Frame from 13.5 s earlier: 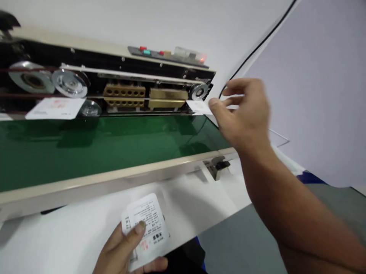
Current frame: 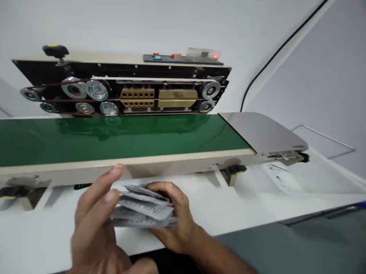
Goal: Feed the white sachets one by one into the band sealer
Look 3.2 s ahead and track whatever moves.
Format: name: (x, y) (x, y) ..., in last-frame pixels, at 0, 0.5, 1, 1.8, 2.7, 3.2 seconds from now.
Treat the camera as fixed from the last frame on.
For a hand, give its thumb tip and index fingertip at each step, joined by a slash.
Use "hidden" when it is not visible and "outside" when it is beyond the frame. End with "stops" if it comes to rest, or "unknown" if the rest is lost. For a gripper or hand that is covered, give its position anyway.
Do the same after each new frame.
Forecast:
stack of white sachets: (143, 207) (150, 200) (145, 216) (143, 208) (150, 219) (153, 219)
left hand: (148, 238)/(125, 188) (148, 222)/(138, 184) (125, 201)/(126, 189) (140, 221)/(132, 190) (155, 220)/(141, 193) (141, 206)/(134, 191)
right hand: (148, 223)/(166, 181) (147, 227)/(158, 180) (145, 241)/(151, 189) (136, 240)/(149, 180) (153, 256)/(163, 181) (160, 211)/(177, 181)

